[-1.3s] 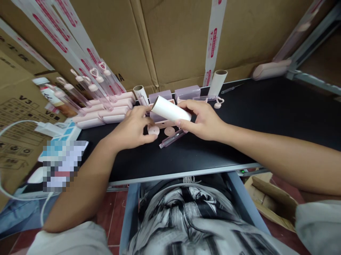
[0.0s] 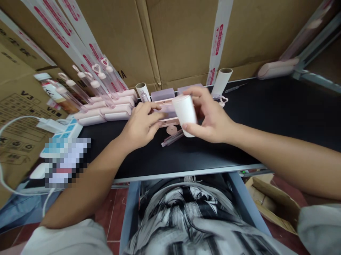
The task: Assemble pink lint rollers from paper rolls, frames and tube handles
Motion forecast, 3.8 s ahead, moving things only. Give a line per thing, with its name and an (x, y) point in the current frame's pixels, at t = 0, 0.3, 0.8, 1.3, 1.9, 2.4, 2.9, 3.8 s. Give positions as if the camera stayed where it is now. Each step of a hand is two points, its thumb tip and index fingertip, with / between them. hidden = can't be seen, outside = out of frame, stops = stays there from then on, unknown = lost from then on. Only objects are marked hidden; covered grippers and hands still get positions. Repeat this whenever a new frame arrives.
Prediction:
white paper roll: (185, 115) (187, 115) (190, 110) (184, 105) (173, 109) (159, 107) (153, 107) (172, 122)
pink round end cap: (172, 130) (172, 130) (167, 123) (163, 117) (156, 100) (153, 88) (154, 92) hidden
pink roller frame: (167, 123) (167, 123) (167, 123) (167, 123) (167, 123) (167, 123) (167, 127) (185, 137)
left hand: (163, 122)/(169, 118) (167, 134)/(169, 134) (166, 136)/(173, 136) (163, 125)/(163, 119) (160, 113)/(155, 98) (169, 119)/(152, 86) (161, 120)/(150, 88) (179, 126)/(171, 101)
right hand: (181, 129)/(177, 97) (180, 119)/(184, 94) (181, 113)/(188, 89) (185, 103)/(192, 92) (179, 114)/(173, 111) (177, 119)/(171, 108) (181, 122)/(180, 123) (182, 108)/(189, 110)

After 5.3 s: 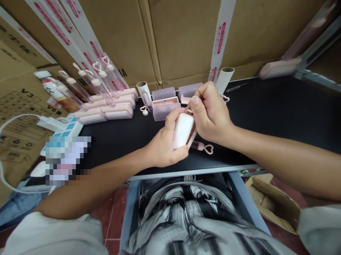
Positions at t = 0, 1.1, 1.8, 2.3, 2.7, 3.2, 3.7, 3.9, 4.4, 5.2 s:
white paper roll: (183, 130) (150, 111) (156, 118) (157, 120) (153, 117) (158, 123) (166, 96) (174, 84) (166, 115) (167, 104)
pink roller frame: (192, 133) (161, 112) (167, 121) (170, 123) (168, 118) (172, 126) (181, 98) (187, 89) (177, 118) (180, 108)
clear tube handle with heart loop: (198, 146) (179, 123) (178, 126) (178, 127) (177, 124) (178, 135) (190, 112) (193, 106) (199, 130) (198, 127)
translucent purple roller cover: (164, 112) (164, 112) (164, 112) (164, 112) (164, 112) (164, 112) (164, 112) (164, 112) (156, 94) (168, 103)
left hand: (188, 151)/(185, 110) (161, 118)/(150, 88) (166, 127)/(159, 97) (170, 129)/(161, 100) (164, 123)/(160, 99) (168, 138)/(161, 100) (147, 104)/(152, 89) (162, 122)/(164, 108) (152, 108)/(148, 96) (166, 120)/(164, 103)
right hand: (192, 97)/(185, 98) (181, 131)/(182, 130) (179, 130)/(176, 130) (178, 131)/(176, 131) (178, 130)/(174, 123) (173, 133)/(181, 143) (179, 118)/(183, 116) (183, 108)/(190, 109) (180, 127)/(186, 128) (178, 119)/(189, 121)

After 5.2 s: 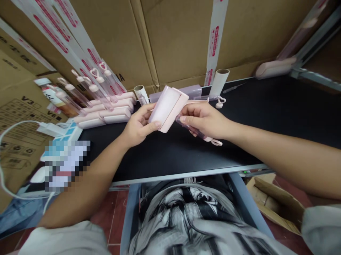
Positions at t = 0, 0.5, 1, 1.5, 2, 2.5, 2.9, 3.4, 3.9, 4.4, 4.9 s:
pink roller frame: (175, 112) (172, 114) (150, 124) (121, 127) (92, 127) (85, 128) stops
clear tube handle with heart loop: (194, 130) (188, 127) (140, 108) (98, 105) (70, 110) (67, 112) (63, 114) stops
translucent purple roller cover: (163, 108) (156, 120) (151, 131) (124, 135) (95, 134) (88, 133) stops
pink heart loop cap: hidden (141, 115) (141, 115) (141, 115) (141, 115) (141, 115) (142, 115) (121, 91) (135, 97) (166, 120) (163, 115)
clear tube handle: (143, 100) (143, 100) (143, 100) (143, 100) (143, 100) (143, 100) (143, 100) (143, 100) (145, 105) (183, 120) (174, 124)
left hand: (162, 124)/(161, 107) (169, 134)/(177, 115) (150, 115)/(146, 111) (106, 112)/(81, 86) (80, 117)/(52, 97) (87, 94)/(54, 73) (144, 112)/(140, 111) (129, 94)/(125, 88) (143, 99)/(140, 97) (180, 118)/(182, 119) (155, 97)/(172, 107)
right hand: (173, 122)/(185, 124) (175, 118)/(176, 129) (171, 132)/(172, 138) (171, 142)/(173, 142) (171, 144)/(172, 143) (171, 146)/(172, 144) (172, 145)/(172, 144) (172, 145)/(172, 144) (170, 145)/(172, 143) (172, 121)/(179, 123) (174, 131)/(169, 126)

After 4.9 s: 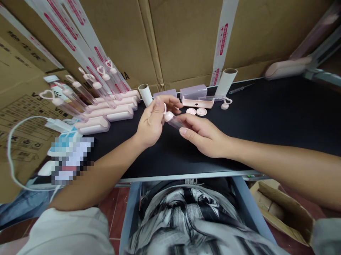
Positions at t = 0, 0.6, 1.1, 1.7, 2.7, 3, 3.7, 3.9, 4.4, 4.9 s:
pink heart loop cap: (167, 115) (162, 125) (166, 124) (166, 128) (163, 132) (160, 129) (166, 137) stops
clear tube handle: (178, 124) (179, 129) (177, 127) (175, 131) (175, 131) stops
white paper roll: (145, 95) (145, 95) (145, 95) (145, 95) (145, 95) (145, 95) (145, 89) (177, 99) (188, 100) (186, 100)
left hand: (160, 96)/(176, 106) (169, 135)/(166, 128) (172, 129)/(167, 130) (172, 132)/(169, 132) (167, 137)/(165, 136) (166, 133)/(163, 131) (145, 89)/(137, 89) (164, 95)/(158, 96) (166, 117)/(164, 117) (163, 116)/(163, 118)
right hand: (178, 131)/(172, 126) (177, 134)/(174, 131) (178, 132)/(177, 130) (178, 135)/(176, 133) (181, 130)/(182, 130) (182, 129)/(182, 127) (180, 126)/(174, 112) (182, 115)/(183, 94) (188, 105)/(189, 95) (187, 105)/(188, 94)

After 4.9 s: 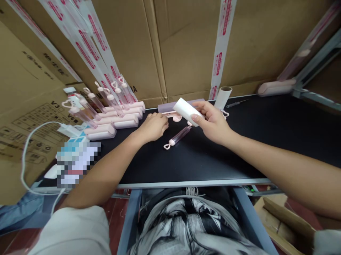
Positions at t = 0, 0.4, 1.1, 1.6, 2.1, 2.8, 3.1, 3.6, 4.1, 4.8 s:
white paper roll: (188, 112) (183, 120) (181, 123) (192, 124) (193, 124) (197, 118) (192, 116) (191, 119) (189, 121) (188, 121)
pink round end cap: (164, 116) (159, 109) (172, 111) hidden hidden hidden hidden hidden hidden hidden
left hand: (167, 125)/(166, 127) (159, 103)/(160, 105) (170, 110)/(172, 108) (175, 122)/(182, 113) (173, 130)/(173, 130) (177, 121)/(164, 126) (186, 133)/(181, 120) (187, 135)/(179, 123) (186, 137)/(178, 126) (182, 134)/(178, 117)
right hand: (189, 116)/(190, 107) (185, 123)/(183, 115) (183, 130)/(181, 116) (186, 123)/(188, 107) (188, 122)/(191, 108) (198, 100)/(203, 107) (197, 99)/(199, 109) (196, 104)/(186, 114) (195, 106)/(184, 115) (189, 108)/(186, 118)

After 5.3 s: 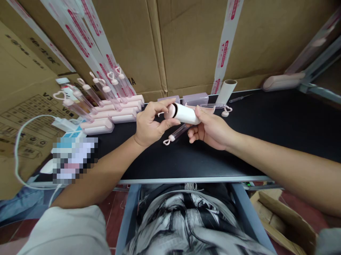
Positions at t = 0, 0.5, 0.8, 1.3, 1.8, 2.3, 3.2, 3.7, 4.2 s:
white paper roll: (186, 114) (182, 119) (184, 113) (160, 97) (152, 96) (149, 92) (151, 94) (160, 100) (164, 101)
pink round end cap: (170, 112) (169, 115) (175, 104) (150, 85) hidden hidden hidden hidden hidden
pink roller frame: (177, 108) (177, 108) (177, 108) (177, 108) (171, 110) (168, 112) (174, 99) (172, 102) (175, 105)
left hand: (181, 125)/(167, 114) (180, 136)/(168, 109) (185, 131)/(177, 101) (170, 114)/(152, 81) (161, 101)/(139, 76) (155, 100)/(136, 73) (151, 91)/(142, 81) (164, 100)/(151, 86) (168, 102)/(155, 85)
right hand: (191, 103)/(188, 114) (188, 107)/(185, 121) (190, 107)/(181, 119) (186, 118)/(186, 116) (182, 111)/(179, 111) (176, 116)/(174, 117) (168, 86)/(166, 88) (162, 89)/(160, 88) (168, 80)/(166, 89)

